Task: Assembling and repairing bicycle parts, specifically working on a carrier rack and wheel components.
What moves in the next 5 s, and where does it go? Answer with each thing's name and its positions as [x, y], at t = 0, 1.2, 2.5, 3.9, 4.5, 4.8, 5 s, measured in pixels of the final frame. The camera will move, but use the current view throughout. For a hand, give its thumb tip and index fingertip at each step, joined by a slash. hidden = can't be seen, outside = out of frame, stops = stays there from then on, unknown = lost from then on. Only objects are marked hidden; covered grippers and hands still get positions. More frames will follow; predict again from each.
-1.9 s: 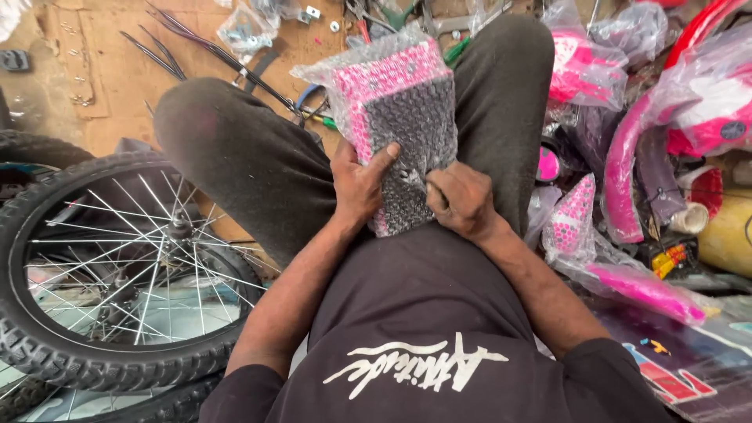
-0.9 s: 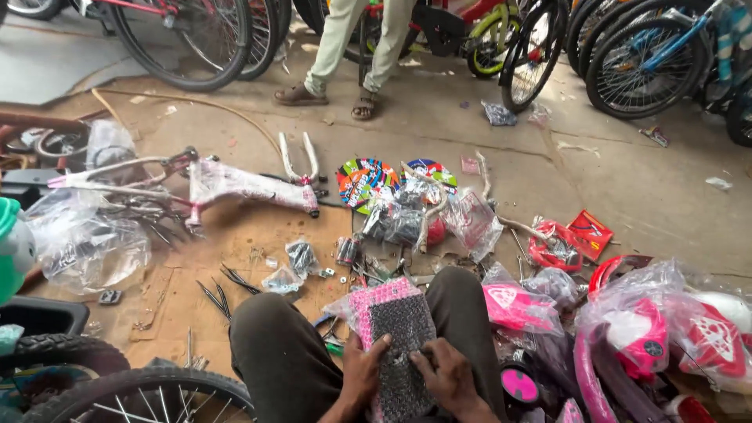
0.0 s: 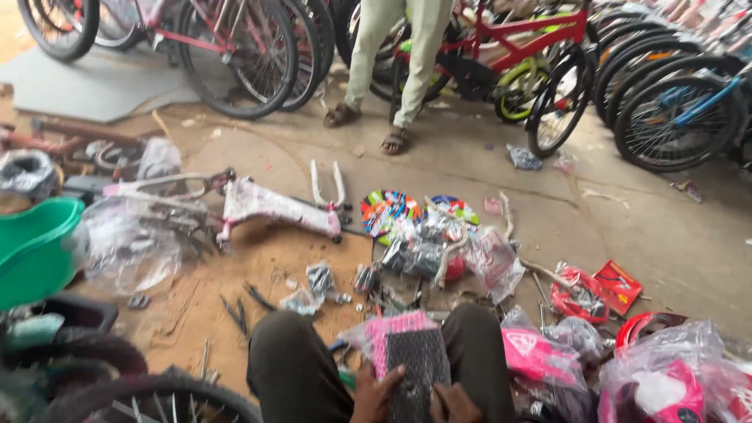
bubble-wrapped pink and black seat cushion: [408, 358] [405, 370] [405, 380] [281, 261] [289, 267] [313, 276] [345, 287]
black metal carrier rack: hidden hidden hidden hidden [405, 330] [462, 376] [463, 354]
left hand: [400, 369]/[395, 353] [397, 360]/[392, 356] [398, 379]/[384, 378] [261, 264]/[249, 262] [278, 270]/[261, 264] [318, 284]/[288, 274] [351, 298]/[322, 283]
right hand: [434, 392]/[436, 385] [432, 378]/[436, 375] [428, 386]/[432, 388] [327, 327]/[325, 321] [424, 339]/[418, 321] [497, 345]/[498, 336] [487, 344]/[491, 339]

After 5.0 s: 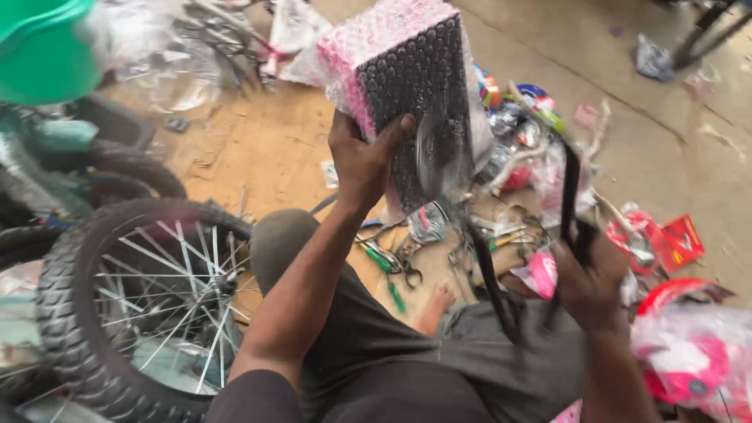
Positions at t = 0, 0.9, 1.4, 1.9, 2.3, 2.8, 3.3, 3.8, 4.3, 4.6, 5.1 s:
bubble-wrapped pink and black seat cushion: [405, 100] [455, 125] [458, 133] [470, 163] [463, 202] [462, 195] [477, 192] [483, 177] [465, 186] [463, 191] [459, 191]
black metal carrier rack: [517, 235] [479, 154] [480, 157] [483, 182] [472, 215] [472, 211] [488, 219] [493, 209] [477, 210] [475, 216] [470, 214]
left hand: [409, 114]/[379, 86] [418, 147]/[408, 155] [418, 157]/[417, 145] [429, 150]/[440, 138] [431, 164]/[445, 171] [428, 178]/[442, 177] [458, 183]/[458, 195] [462, 180]/[463, 194] [453, 184]/[456, 194] [452, 188]/[448, 208] [447, 188]/[448, 207]
right hand: [555, 235]/[563, 232] [523, 138]/[539, 162] [518, 143]/[540, 157] [515, 179]/[548, 189] [496, 225]/[525, 226] [602, 256]/[593, 248] [490, 247]/[495, 239] [488, 226]/[491, 222] [473, 227]/[479, 219] [470, 226]/[480, 228] [467, 225]/[480, 229]

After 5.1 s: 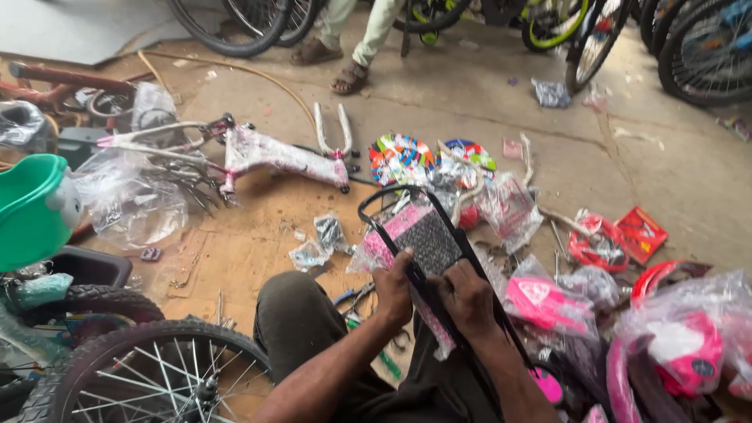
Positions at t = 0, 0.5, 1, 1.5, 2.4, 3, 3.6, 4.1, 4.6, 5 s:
bubble-wrapped pink and black seat cushion: [421, 253] [424, 252] [428, 258] [435, 265] [439, 271] [426, 258] stops
black metal carrier rack: [435, 270] [442, 271] [445, 280] [446, 278] [457, 285] stops
left hand: [409, 252]/[415, 268] [412, 257]/[414, 266] [409, 254]/[412, 273] [403, 250]/[410, 262] [424, 256]/[426, 276] [430, 254]/[433, 265] [429, 256]/[431, 273] [428, 258]/[428, 280] stops
right hand: [435, 281]/[447, 282] [442, 280]/[449, 277] [432, 283]/[452, 282] [565, 273]/[559, 279] [497, 293]/[499, 288] [472, 285]/[474, 278] [469, 285]/[469, 273] stops

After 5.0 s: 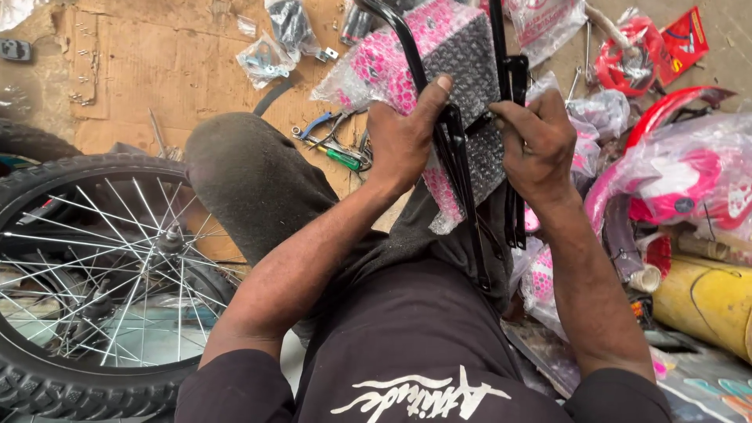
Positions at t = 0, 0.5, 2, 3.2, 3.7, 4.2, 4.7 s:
bubble-wrapped pink and black seat cushion: [437, 88] [438, 91] [447, 93] [439, 90] [483, 90] [545, 39] [473, 138]
black metal carrier rack: [475, 123] [477, 122] [480, 130] [474, 122] [488, 168] [626, 109] [486, 179]
left hand: [443, 84]/[436, 125] [443, 84]/[433, 131] [455, 89]/[435, 134] [443, 82]/[440, 107] [441, 153]/[439, 92] [488, 167]/[494, 78] [474, 227]/[394, 133]
right hand: [498, 118]/[495, 103] [499, 115]/[496, 103] [505, 122]/[505, 114] [502, 113]/[511, 115] outside/[543, 24] outside [511, 107]/[511, 97]

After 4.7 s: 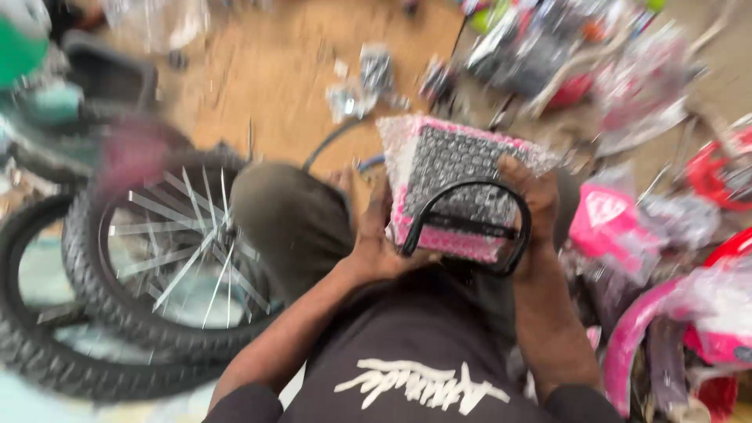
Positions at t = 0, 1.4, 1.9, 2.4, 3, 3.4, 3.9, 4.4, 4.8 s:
bubble-wrapped pink and black seat cushion: [461, 188] [428, 190] [421, 189] [424, 190] [424, 191] [427, 193] [426, 193] [405, 182] [414, 182]
black metal carrier rack: [466, 227] [428, 211] [421, 206] [426, 209] [428, 207] [433, 210] [433, 215] [411, 193] [418, 195]
left hand: [437, 261]/[387, 167] [407, 223]/[382, 171] [401, 213]/[380, 169] [401, 207]/[388, 172] [412, 211]/[389, 177] [408, 202]/[393, 177] [419, 186]/[391, 161] [393, 170]/[395, 169] [399, 170]/[397, 168]
right hand: [507, 171]/[509, 163] [457, 187]/[461, 163] [449, 186]/[451, 163] [464, 165]/[461, 178] [447, 179]/[435, 164] [437, 198]/[433, 166] [433, 201]/[434, 159] [501, 171]/[491, 156] [465, 208]/[460, 190]

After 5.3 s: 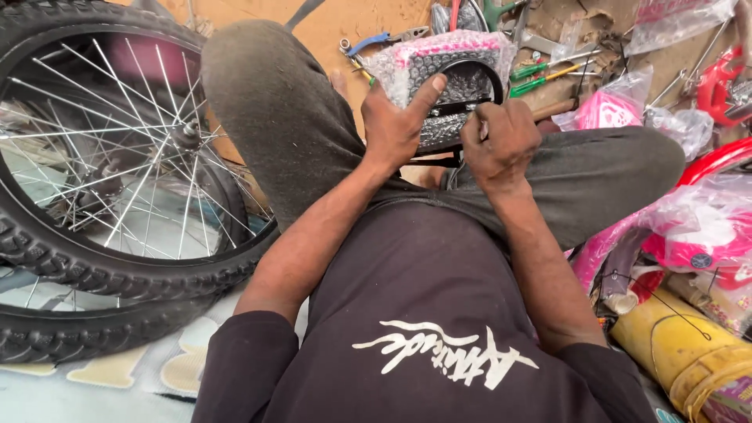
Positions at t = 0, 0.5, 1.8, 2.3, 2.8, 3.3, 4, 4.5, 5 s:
bubble-wrapped pink and black seat cushion: [447, 89] [451, 89] [449, 90] [444, 86] [444, 90] [446, 96] [457, 104] [451, 99] [453, 90]
black metal carrier rack: [455, 108] [463, 105] [463, 107] [457, 106] [455, 112] [457, 118] [467, 123] [461, 114] [462, 103]
left hand: [437, 81]/[428, 76] [443, 90]/[428, 82] [448, 92]/[435, 87] [441, 94]/[430, 85] [442, 100]/[430, 84] [444, 102]/[434, 88] [448, 103]/[438, 86] [443, 92]/[432, 77] [446, 89]/[437, 87]
right hand: [476, 111]/[482, 109] [488, 178]/[478, 168] [480, 116]/[484, 111] [471, 103]/[482, 106] [468, 106]/[484, 113] [468, 116]/[487, 115] [515, 117]/[519, 113] [504, 134]/[513, 110] [444, 126]/[450, 119]

